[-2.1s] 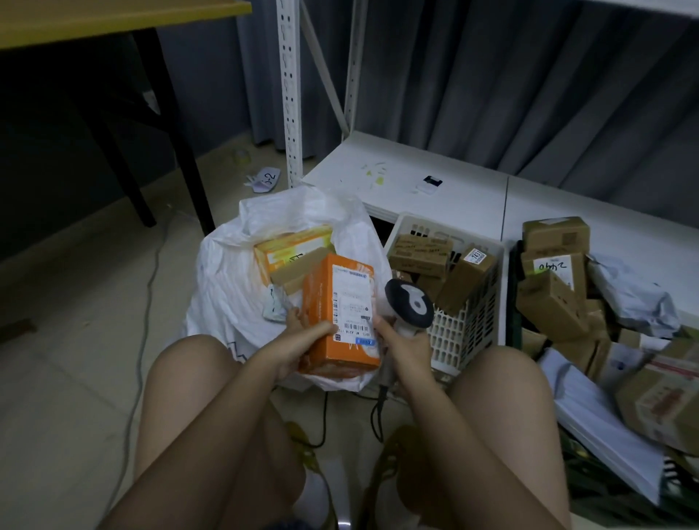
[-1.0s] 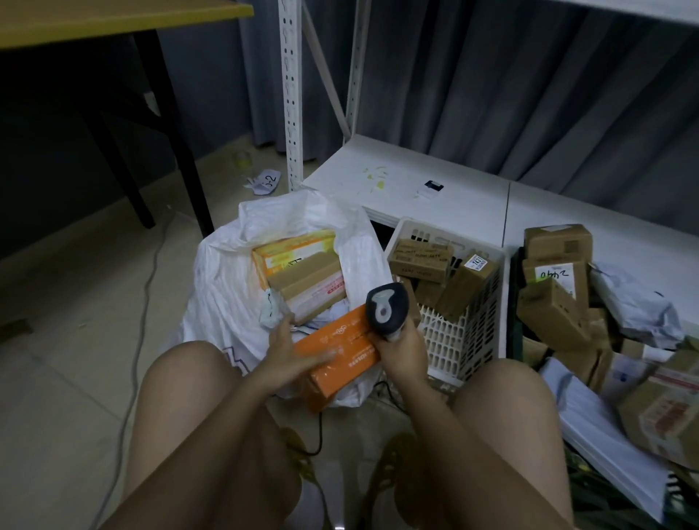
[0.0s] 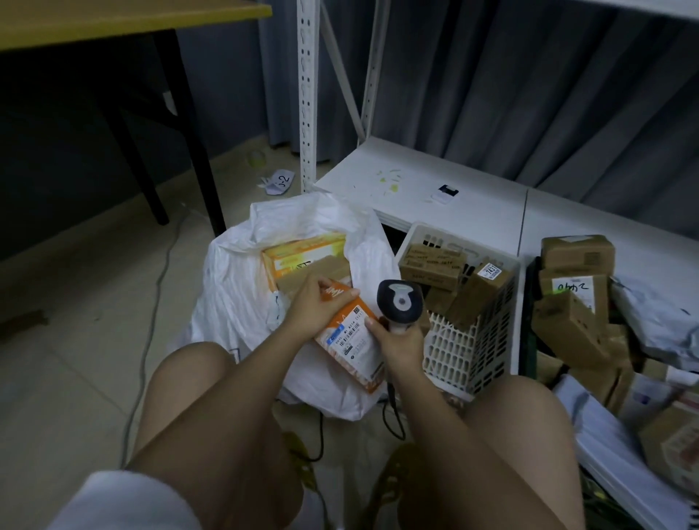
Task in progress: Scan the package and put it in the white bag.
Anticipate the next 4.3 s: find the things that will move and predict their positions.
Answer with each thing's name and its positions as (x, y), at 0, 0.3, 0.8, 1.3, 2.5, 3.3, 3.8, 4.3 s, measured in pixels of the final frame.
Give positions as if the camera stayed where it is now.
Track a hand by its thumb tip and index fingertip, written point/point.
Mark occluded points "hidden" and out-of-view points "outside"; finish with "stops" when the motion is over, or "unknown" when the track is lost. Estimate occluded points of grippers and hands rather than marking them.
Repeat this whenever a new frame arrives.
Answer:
orange box: (352, 337) (344, 329) (325, 278) (298, 254) (301, 244) (340, 244) (377, 244) (368, 245)
handheld barcode scanner: (400, 308) (386, 295) (370, 279) (389, 278) (378, 258) (434, 203) (445, 219) (446, 224)
white woven bag: (293, 306) (293, 306) (293, 306) (293, 306) (293, 309) (302, 290) (304, 291) (309, 285)
left hand: (357, 290)/(334, 282) (329, 314)/(317, 282) (306, 260)/(295, 242) (288, 234)/(259, 213) (301, 288)/(254, 222) (327, 284)/(304, 220) (372, 278)/(378, 253) (379, 263)/(385, 259)
right hand: (359, 319)/(384, 312) (354, 306)/(376, 299) (357, 305)/(363, 283) (371, 307)/(377, 269) (347, 273)/(378, 268) (407, 216)/(416, 211) (414, 230)/(428, 232) (416, 238)/(426, 238)

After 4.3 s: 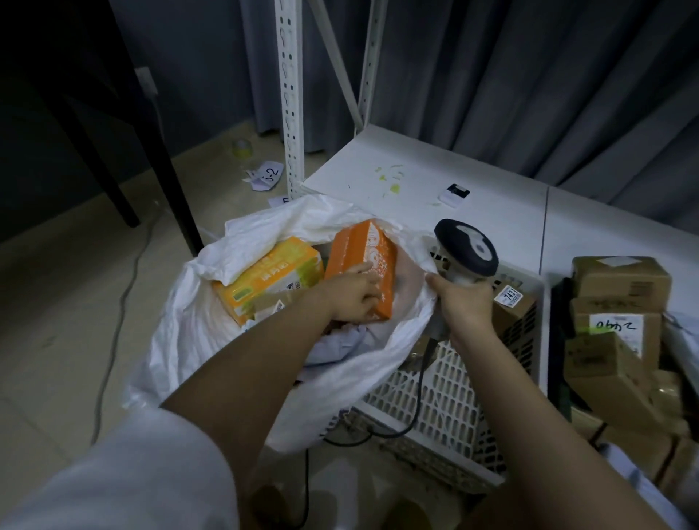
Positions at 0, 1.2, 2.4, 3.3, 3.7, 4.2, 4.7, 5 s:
orange box: (363, 268) (278, 266) stops
handheld barcode scanner: (464, 257) (386, 189) (477, 289) (609, 321) (577, 318) (624, 317) (687, 279) (602, 286)
white woven bag: (286, 326) (281, 322) (291, 322) (290, 310) stops
long cardboard box labeled 7431: (507, 306) (507, 306) (507, 306) (511, 316) (500, 312) (533, 287) (570, 204) (479, 207)
left hand: (375, 299)/(382, 292) (178, 170)/(183, 184) (211, 238)/(182, 178) (525, 315)/(517, 294) (524, 318)/(495, 286) (569, 304)/(528, 256) (474, 329)/(580, 258) (443, 303)/(402, 200)
right hand: (424, 274)/(437, 272) (364, 213)/(371, 208) (433, 300)/(445, 303) (579, 326)/(581, 328) (553, 324)/(557, 326) (591, 314)/(589, 318) (677, 199)/(576, 229) (509, 270)/(513, 265)

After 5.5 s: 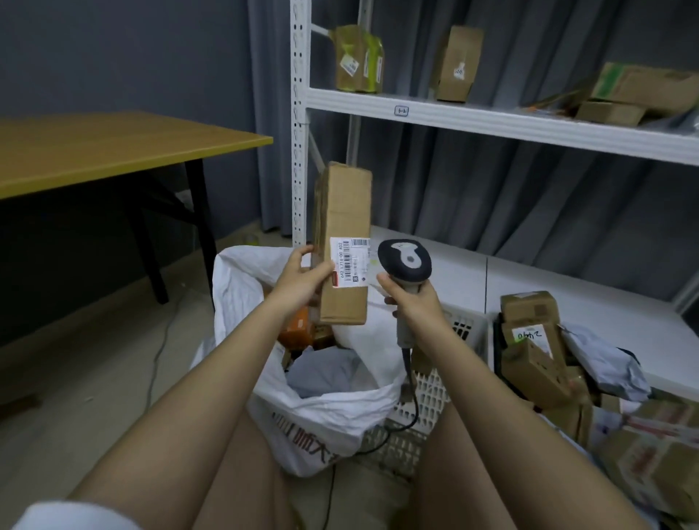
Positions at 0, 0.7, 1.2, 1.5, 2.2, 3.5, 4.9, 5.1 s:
handheld barcode scanner: (405, 273) (386, 308) (400, 300) (410, 306) (458, 320) (449, 326) (446, 239) (420, 244)
long cardboard box labeled 7431: (344, 244) (321, 279) (321, 292) (303, 327) (313, 357) stops
John Jeff cardboard box: (407, 328) (407, 328) (407, 328) (407, 328) (407, 328) (411, 332) (378, 250) (355, 251)
left hand: (334, 259)/(319, 247) (312, 281)/(304, 261) (317, 295)/(303, 274) (312, 324)/(298, 311) (420, 316)/(421, 311) (413, 329)/(403, 323) (372, 224)/(347, 224) (340, 262)/(316, 220)
right hand: (378, 277)/(391, 271) (391, 332)/(396, 321) (383, 316)/(390, 314) (394, 316)/(399, 317) (445, 317)/(445, 321) (433, 325)/(449, 329) (420, 248)/(441, 239) (400, 249)/(412, 245)

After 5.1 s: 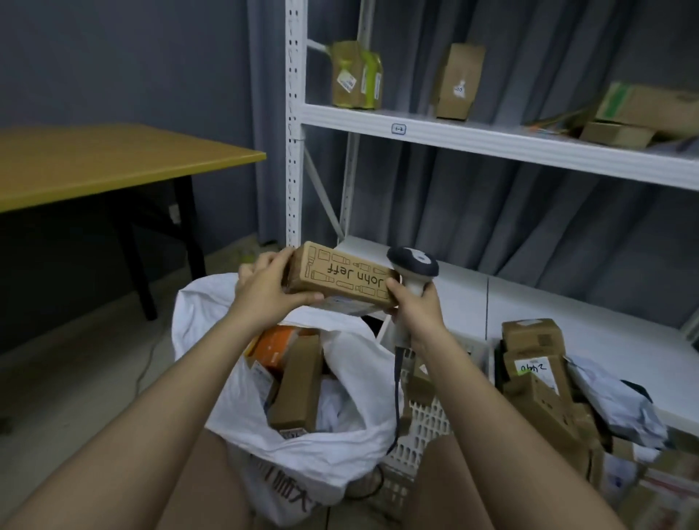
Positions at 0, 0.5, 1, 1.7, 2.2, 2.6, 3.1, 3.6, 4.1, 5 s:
handheld barcode scanner: (412, 273) (393, 275) (380, 302) (381, 331) (383, 331) (420, 334) (478, 355) (473, 365) (466, 367) (422, 345)
John Jeff cardboard box: (344, 275) (325, 318) (307, 304) (300, 297) (275, 326) (277, 384) stops
taped cardboard box with purple print: (397, 406) (397, 406) (397, 406) (397, 406) (397, 406) (397, 406) (397, 406) (392, 388) (406, 393) (368, 350)
left hand: (322, 294)/(298, 246) (288, 310)/(282, 291) (282, 306)/(274, 293) (275, 300)/(266, 290) (279, 344)/(263, 295) (333, 361)/(338, 347) (433, 380)/(437, 377) (427, 413)/(397, 389) (426, 400)/(393, 387) (354, 317)/(364, 335)
right hand: (390, 279)/(403, 273) (369, 288)/(386, 275) (364, 314)/(372, 315) (362, 356)/(375, 356) (362, 350)/(374, 357) (397, 344)/(403, 356) (455, 355)/(466, 360) (455, 367)/(463, 370) (448, 366)/(453, 369) (390, 355)/(402, 348)

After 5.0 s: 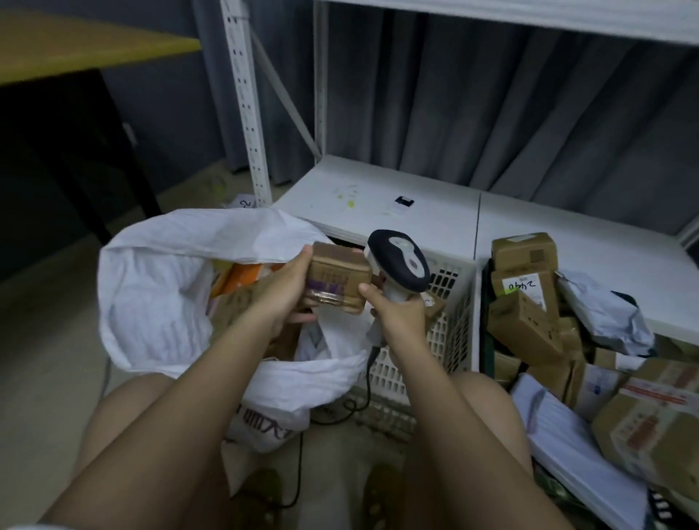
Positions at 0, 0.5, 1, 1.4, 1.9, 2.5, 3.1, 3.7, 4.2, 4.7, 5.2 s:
handheld barcode scanner: (396, 270) (381, 224) (340, 240) (358, 235) (338, 263) (344, 284) (362, 282) (378, 306) (397, 277) (391, 270) (491, 259)
white woven bag: (227, 322) (227, 322) (227, 322) (227, 322) (227, 322) (227, 322) (227, 322) (247, 326) (253, 326) (254, 321) (248, 311)
taped cardboard box with purple print: (336, 279) (302, 273) (269, 240) (295, 218) (267, 227) (266, 232) (249, 266) (289, 289) (281, 282) (292, 304) (287, 307)
left hand: (312, 243)/(327, 263) (289, 272)/(268, 238) (228, 200)/(244, 232) (262, 270)/(241, 222) (255, 274)/(236, 251) (254, 281)/(232, 257) (241, 302)/(215, 261) (276, 332)/(263, 286) (255, 310)/(262, 273) (277, 299)/(284, 282) (412, 270)/(410, 252)
right hand: (358, 284)/(374, 275) (341, 222)/(348, 234) (301, 262)/(317, 250) (321, 237)/(342, 237) (304, 285)/(324, 302) (311, 301)/(332, 321) (335, 297)/(347, 303) (351, 333)/(364, 329) (364, 300)/(373, 295) (362, 283)/(374, 283) (454, 272)/(461, 275)

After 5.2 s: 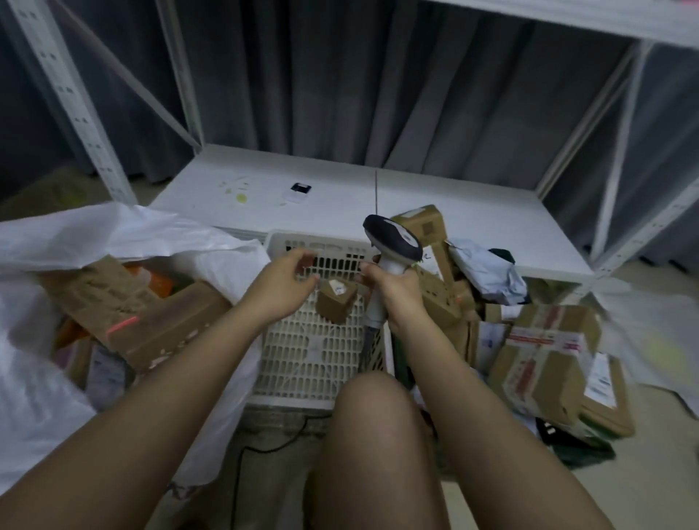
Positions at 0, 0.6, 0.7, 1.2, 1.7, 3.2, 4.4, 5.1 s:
handheld barcode scanner: (391, 249) (388, 267) (382, 271) (374, 285) (397, 238) (253, 234) (252, 238) (233, 246)
small cardboard box with white labels: (336, 298) (353, 288) (352, 290) (344, 295) (339, 222) (179, 283) (171, 288) (174, 295)
left hand: (316, 272)/(313, 252) (367, 286)/(343, 278) (365, 291)/(345, 287) (357, 295)/(331, 282) (340, 225)/(305, 198) (121, 251)/(159, 271) (138, 292)/(117, 274) (165, 302)/(152, 292)
right hand: (359, 267)/(366, 269) (368, 278)/(374, 278) (362, 279)/(369, 279) (360, 297)/(362, 297) (370, 251)/(383, 245) (216, 255)/(228, 250) (218, 255)/(237, 251) (204, 266)/(221, 261)

